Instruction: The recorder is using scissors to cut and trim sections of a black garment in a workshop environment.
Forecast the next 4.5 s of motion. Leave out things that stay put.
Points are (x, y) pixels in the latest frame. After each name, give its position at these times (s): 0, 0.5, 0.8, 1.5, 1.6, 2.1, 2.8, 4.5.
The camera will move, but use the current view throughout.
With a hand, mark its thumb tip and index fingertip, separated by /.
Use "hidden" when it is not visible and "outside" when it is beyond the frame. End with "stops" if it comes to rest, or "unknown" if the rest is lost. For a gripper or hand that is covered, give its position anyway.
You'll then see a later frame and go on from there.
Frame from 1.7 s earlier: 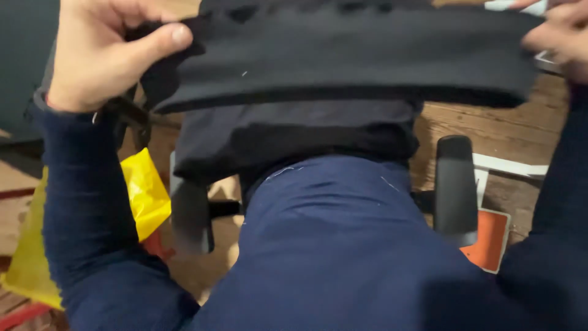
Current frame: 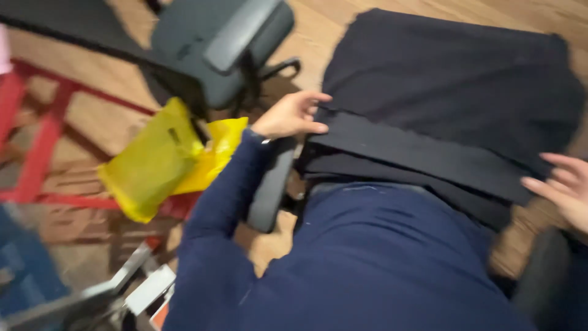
black long-sleeved sweatshirt: (446, 101) (446, 101) (432, 65) outside outside (506, 11) (468, 58) (487, 51)
black ribbed fabric band: (418, 154) (427, 120) stops
left hand: (324, 131)/(331, 100) (324, 47)/(318, 32) outside/(371, 3) outside outside outside outside (420, 15)/(416, 16)
right hand: (532, 186)/(550, 167) (563, 105)/(578, 86) (576, 6)/(556, 33) outside outside (586, 35)/outside outside unknown

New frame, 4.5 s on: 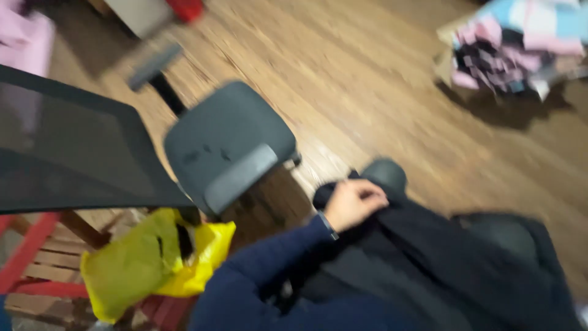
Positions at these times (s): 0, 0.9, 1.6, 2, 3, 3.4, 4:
black long-sleeved sweatshirt: (441, 253) (437, 220) (432, 220) (429, 233) (415, 223) (445, 251) (450, 162)
black-handled scissors: hidden (390, 222) (401, 229) outside hidden hidden outside
left hand: (385, 200)/(383, 197) (364, 196)/(365, 192) (341, 181)/(342, 177) (373, 186)/(368, 167) (402, 169)/(402, 167) (554, 181)/(556, 149) outside

